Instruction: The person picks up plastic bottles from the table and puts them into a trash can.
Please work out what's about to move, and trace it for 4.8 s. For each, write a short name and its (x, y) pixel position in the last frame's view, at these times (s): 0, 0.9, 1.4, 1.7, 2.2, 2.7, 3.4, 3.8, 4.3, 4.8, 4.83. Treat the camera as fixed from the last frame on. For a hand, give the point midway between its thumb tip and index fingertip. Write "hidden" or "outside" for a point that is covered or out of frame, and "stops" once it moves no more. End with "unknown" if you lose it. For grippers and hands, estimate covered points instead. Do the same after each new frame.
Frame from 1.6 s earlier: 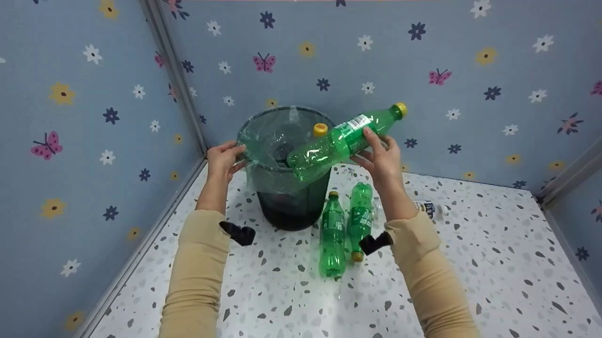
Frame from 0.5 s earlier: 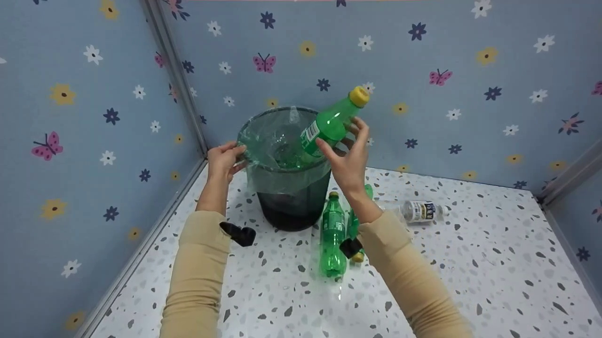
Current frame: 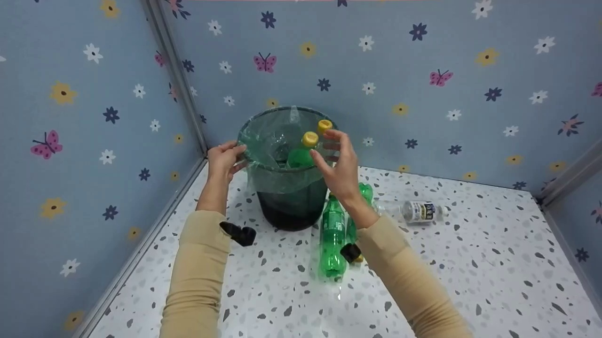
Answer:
green plastic bottle with yellow cap: (356, 222) (356, 222) (356, 222) (356, 222) (357, 218) (356, 218) (366, 205) (372, 182) (364, 138) (345, 114) (344, 114)
right hand: (312, 137) (335, 184) (349, 203) (354, 211) (354, 221) (353, 224) (365, 211) (374, 192) (376, 155) (362, 126) (361, 125)

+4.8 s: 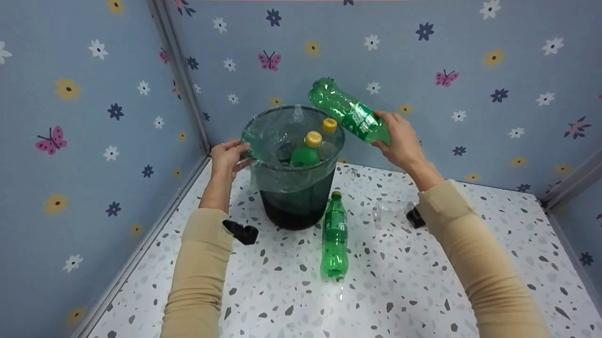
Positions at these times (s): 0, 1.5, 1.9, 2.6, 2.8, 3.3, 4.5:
green plastic bottle with yellow cap: (351, 114) (318, 153) stops
right hand: (366, 124) (351, 99) (353, 131) (342, 182) (339, 194) (334, 216) (334, 227)

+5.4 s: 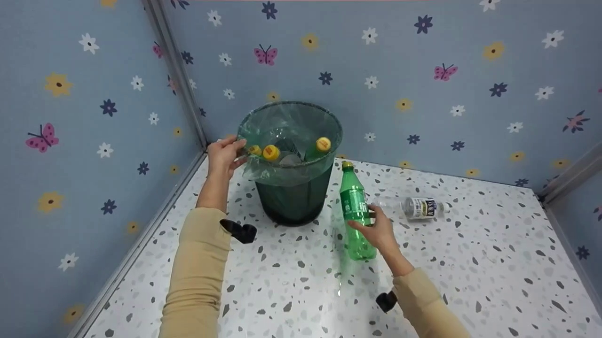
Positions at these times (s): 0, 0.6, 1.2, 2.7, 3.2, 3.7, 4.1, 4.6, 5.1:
green plastic bottle with yellow cap: (356, 211) (368, 187) (367, 156) (333, 123) (323, 125) (319, 123) stops
right hand: (352, 208) (363, 185) (363, 154) (324, 123) (324, 106) (352, 115) (367, 144) (381, 176) (391, 193)

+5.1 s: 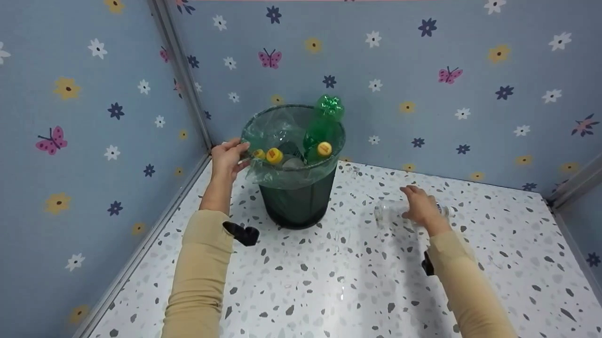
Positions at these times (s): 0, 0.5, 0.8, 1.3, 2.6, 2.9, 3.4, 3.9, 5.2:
clear plastic bottle with white cap: (409, 213) (409, 213) (409, 213) (409, 214) (399, 196) (392, 190) (371, 182) (339, 169) (305, 127)
right hand: (395, 196) (402, 200) (406, 203) (401, 202) (390, 192) (386, 186) (369, 177) (338, 163) (298, 123)

